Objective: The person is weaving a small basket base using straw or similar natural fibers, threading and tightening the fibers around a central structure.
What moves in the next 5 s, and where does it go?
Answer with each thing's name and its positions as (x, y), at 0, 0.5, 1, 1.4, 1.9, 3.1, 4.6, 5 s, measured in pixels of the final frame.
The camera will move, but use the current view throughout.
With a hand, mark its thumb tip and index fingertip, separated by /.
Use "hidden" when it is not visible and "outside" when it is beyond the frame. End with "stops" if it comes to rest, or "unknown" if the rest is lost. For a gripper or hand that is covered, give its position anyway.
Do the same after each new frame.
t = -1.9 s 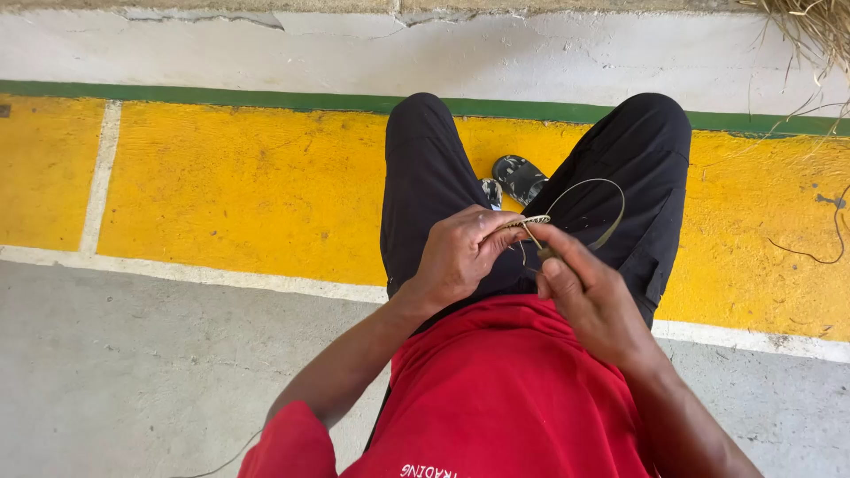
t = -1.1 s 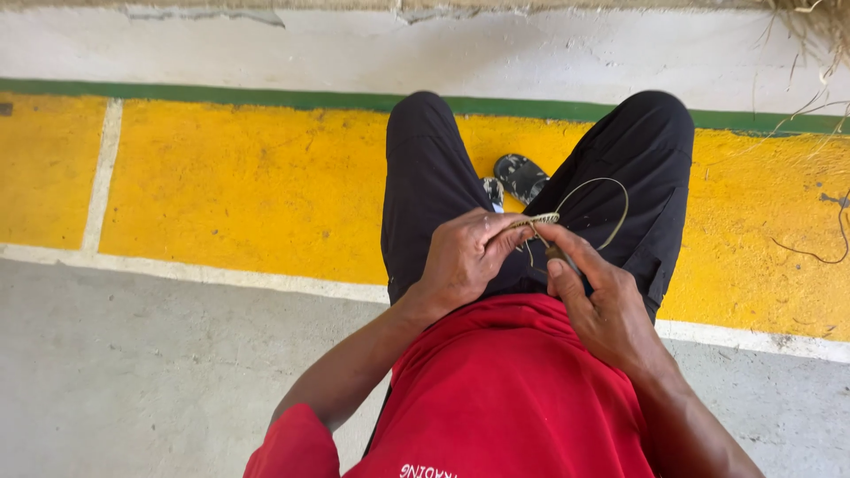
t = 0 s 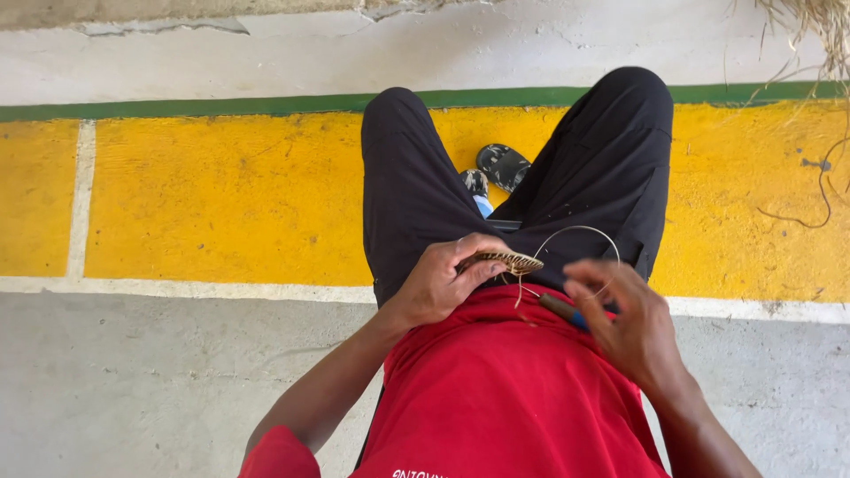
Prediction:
small round woven basket base: (506, 263) (509, 279) (507, 290) (502, 291) (500, 292) (512, 251) (515, 283) (524, 302)
thin pale weaving straw strand: (588, 228) (571, 328) (534, 360) (553, 299) (522, 263) (566, 212) (537, 340) (528, 260)
left hand: (502, 267)/(509, 253) (500, 283)/(493, 270) (498, 298)/(490, 289) (505, 278)/(510, 269) (499, 272)/(504, 273) (507, 238)/(531, 223) (499, 284)/(502, 274) (510, 290)/(516, 283)
right hand: (571, 290)/(571, 274) (526, 294)/(533, 281) (524, 298)/(531, 288) (522, 289)/(524, 289) (533, 251)/(528, 250) (536, 252)/(552, 246) (540, 269)/(536, 259) (536, 237)/(537, 241)

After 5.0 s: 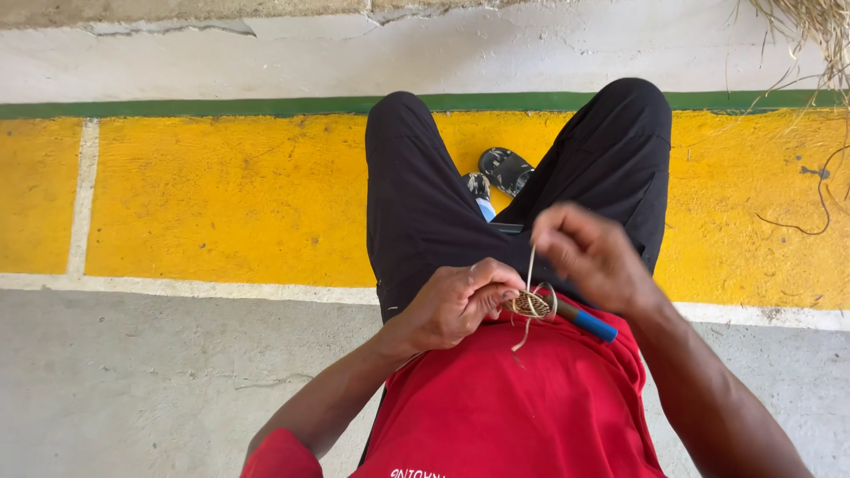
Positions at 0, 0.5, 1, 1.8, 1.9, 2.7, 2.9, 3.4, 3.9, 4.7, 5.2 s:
small round woven basket base: (527, 304) (521, 290) (524, 277) (514, 252) (515, 253) (515, 254) (512, 263) (504, 314) (505, 311) (529, 259) (511, 213)
thin pale weaving straw strand: (531, 263) (538, 272) (529, 214) (556, 194) (556, 198) (558, 209) (563, 234) (543, 310) (536, 330) (543, 188) (544, 192)
left hand: (513, 292)/(519, 285) (513, 270)/(519, 271) (510, 259)/(519, 261) (509, 229)/(527, 220) (509, 231)/(528, 222) (512, 235)/(532, 223) (514, 242)/(532, 228) (505, 299)/(502, 298) (502, 295)/(503, 298) (527, 229)/(530, 234) (500, 196)/(518, 188)
right hand: (540, 240)/(540, 244) (539, 248)/(528, 250) (541, 124)/(557, 164) (535, 250)/(544, 235) (532, 247)/(542, 235) (530, 253)/(540, 241) (528, 250)/(536, 243) (522, 289)/(511, 292) (516, 287)/(510, 296) (552, 111)/(570, 149) (584, 246)/(570, 224)

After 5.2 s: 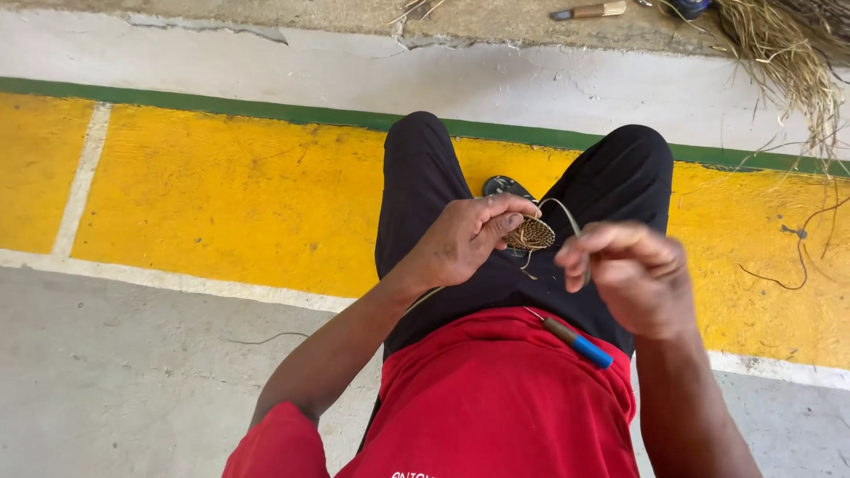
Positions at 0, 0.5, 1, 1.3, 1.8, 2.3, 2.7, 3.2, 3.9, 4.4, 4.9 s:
small round woven basket base: (529, 234) (533, 257) (533, 257) (535, 260) (532, 253) (533, 242) (533, 267) (529, 277) (501, 321) (512, 319) (512, 319)
thin pale weaving straw strand: (568, 215) (581, 206) (580, 216) (582, 215) (559, 280) (553, 291) (593, 274) (590, 276) (542, 285) (555, 304) (538, 268)
left hand: (521, 216)/(537, 211) (535, 236)/(549, 226) (537, 237)/(554, 222) (537, 239)/(555, 224) (528, 255)/(530, 240) (530, 263)/(528, 260) (513, 274)/(510, 264) (511, 273)/(509, 261) (499, 289)/(499, 296) (505, 295)/(513, 304) (513, 293)/(519, 297)
right hand: (603, 269)/(591, 248) (561, 251)/(572, 237) (556, 256)/(570, 244) (558, 253)/(571, 240) (545, 263)/(554, 251) (544, 262)/(561, 260) (562, 279)/(576, 267) (555, 282)/(551, 270) (531, 315)/(550, 299) (535, 296)/(524, 297) (568, 255)/(560, 243)

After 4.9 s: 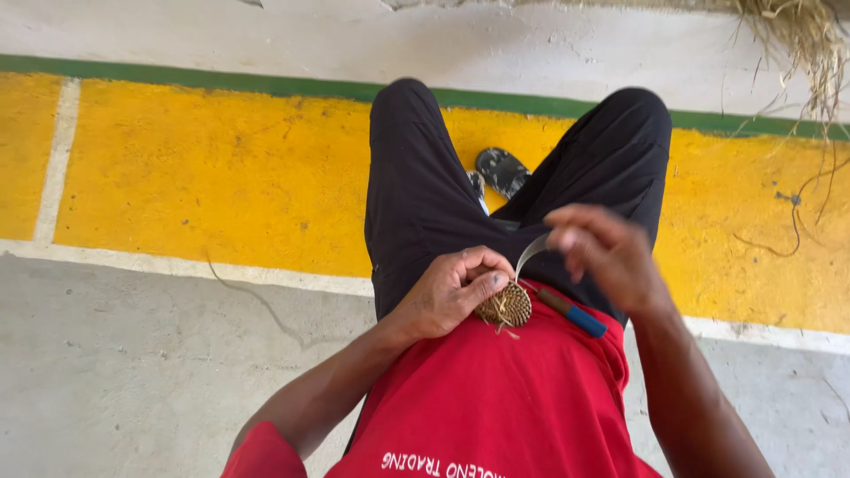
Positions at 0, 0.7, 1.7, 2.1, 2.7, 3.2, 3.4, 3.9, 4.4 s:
thin pale weaving straw strand: (531, 250) (535, 251) (536, 255) (534, 271) (531, 272) (528, 274) (534, 270) (550, 259) (547, 269)
left hand: (505, 278)/(512, 281) (499, 269)/(510, 265) (500, 275)/(515, 270) (500, 278)/(516, 273) (515, 294)/(531, 295) (520, 280)/(518, 286) (516, 280)/(514, 288) (519, 287)/(518, 292) (513, 286)/(528, 284)
right hand: (562, 235)/(554, 222) (570, 222)/(557, 230) (520, 288)/(523, 276) (514, 293)/(518, 282) (525, 290)/(516, 284) (540, 260)/(527, 265) (526, 266)/(518, 258) (559, 244)/(547, 273) (556, 301)/(555, 282)

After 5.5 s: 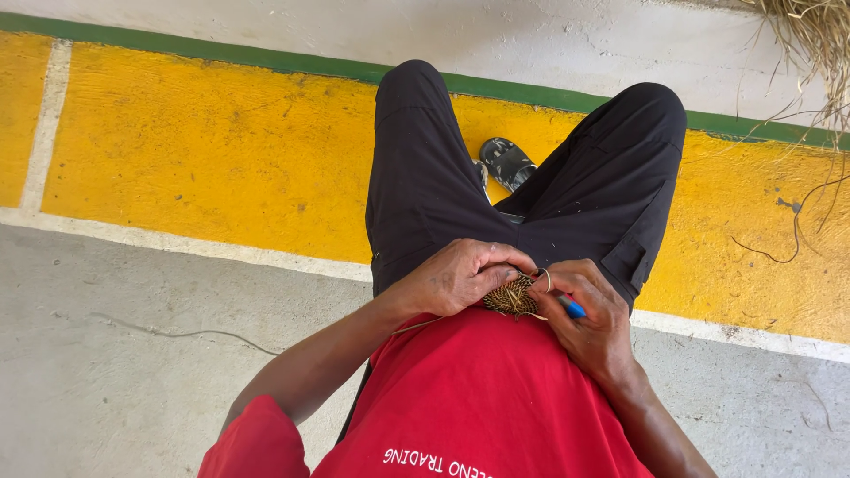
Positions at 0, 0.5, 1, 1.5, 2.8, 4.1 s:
thin pale weaving straw strand: (547, 275) (545, 276) (549, 261) (554, 247) (550, 271) (528, 278)
left hand: (516, 275)/(533, 269) (518, 277)/(534, 270) (515, 287)/(538, 285) (522, 276)/(526, 268) (525, 276)/(533, 274) (521, 299)/(517, 289)
right hand: (536, 294)/(539, 282) (531, 292)/(537, 282) (533, 285)/(523, 278) (611, 194)/(604, 196) (547, 293)/(554, 280) (534, 303)/(529, 302)

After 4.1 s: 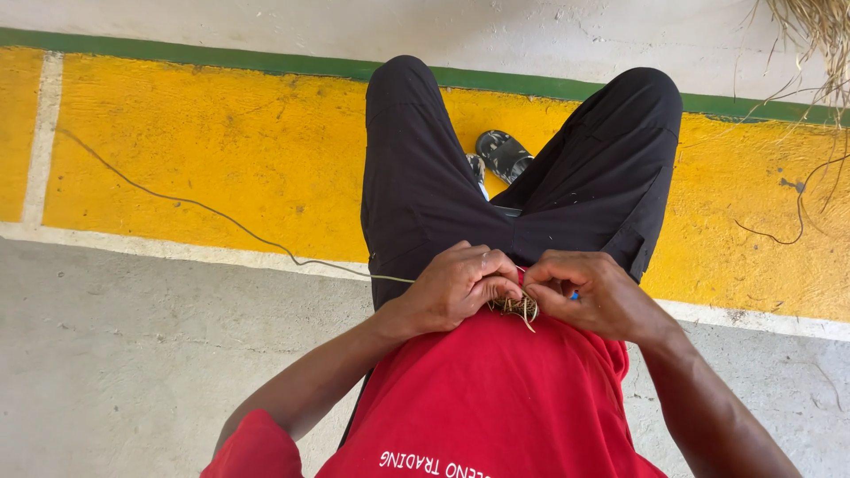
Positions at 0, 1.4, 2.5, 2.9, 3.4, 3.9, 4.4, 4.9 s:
small round woven basket base: (511, 304) (520, 249) (524, 226) (526, 227) (516, 259) (504, 295) (513, 297) (498, 293)
thin pale weaving straw strand: (523, 271) (562, 236) (573, 224) (563, 228) (558, 221) (525, 248) (541, 254) (526, 279)
left hand: (516, 293)/(513, 283) (524, 265)/(520, 234) (510, 244)/(474, 256) (517, 248)/(482, 250) (508, 258)/(516, 242) (507, 275)/(515, 276) (515, 284)/(514, 282) (506, 270)/(520, 271)
right hand: (530, 296)/(526, 295) (537, 265)/(548, 248) (539, 250)/(550, 242) (535, 250)/(548, 245) (531, 262)/(544, 253) (536, 263)/(523, 273) (538, 261)/(534, 279) (538, 294)/(538, 283)

